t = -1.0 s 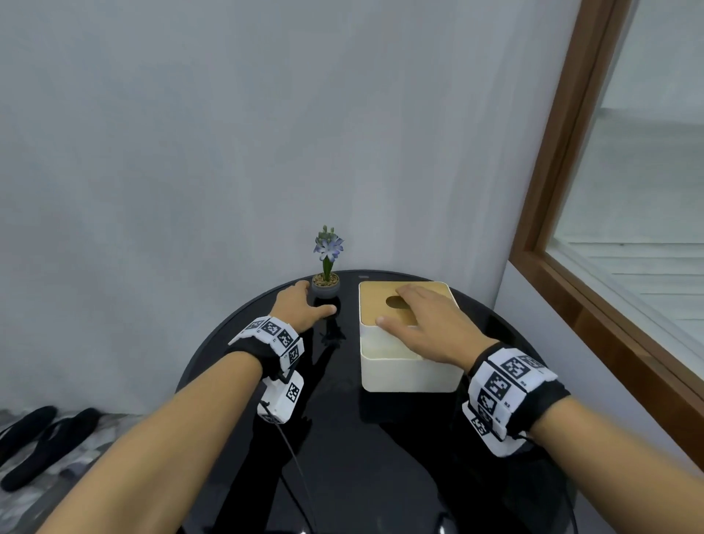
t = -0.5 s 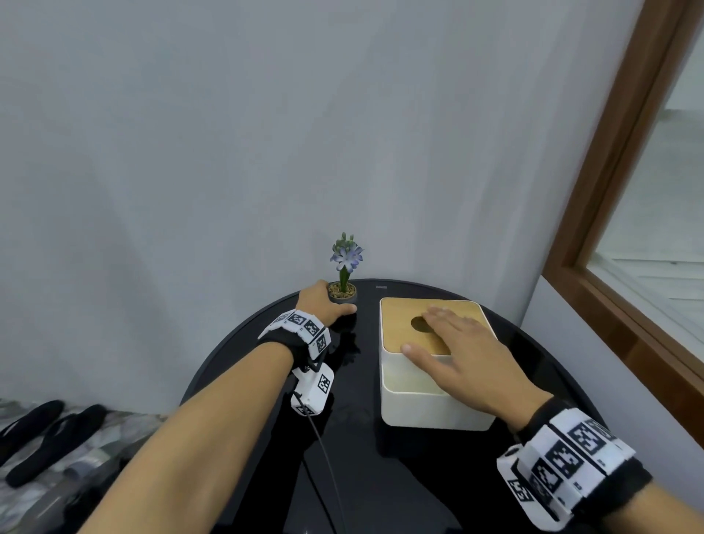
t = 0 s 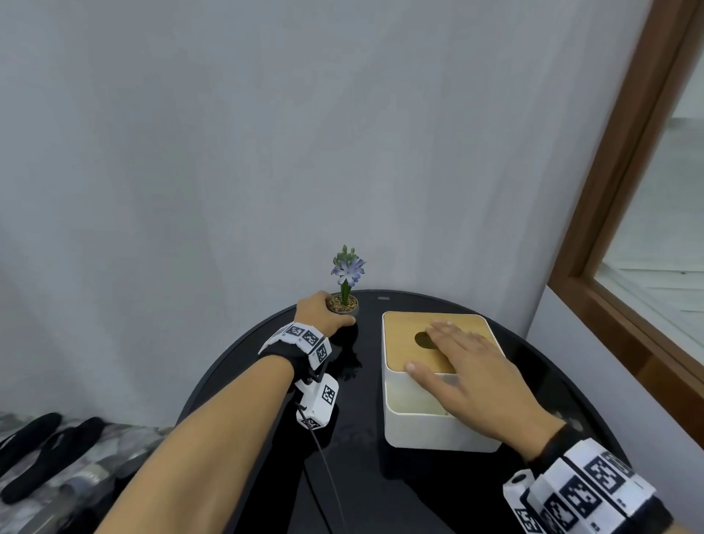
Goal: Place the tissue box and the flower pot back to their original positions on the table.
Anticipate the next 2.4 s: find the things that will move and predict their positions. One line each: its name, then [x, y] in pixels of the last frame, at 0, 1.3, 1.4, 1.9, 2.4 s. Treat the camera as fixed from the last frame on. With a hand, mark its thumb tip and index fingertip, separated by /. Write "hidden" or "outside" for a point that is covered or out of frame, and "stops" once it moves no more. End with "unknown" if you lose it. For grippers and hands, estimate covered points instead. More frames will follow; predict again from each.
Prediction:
small gray pot with blue flower: [343, 303] [340, 375] [341, 377] [349, 375] [349, 375]
left hand: [355, 318]/[334, 304] [351, 401]/[330, 366] [352, 401]/[331, 366] [359, 402]/[338, 366] [360, 403]/[334, 370]
right hand: [413, 361]/[424, 322] [421, 395]/[431, 351] stops

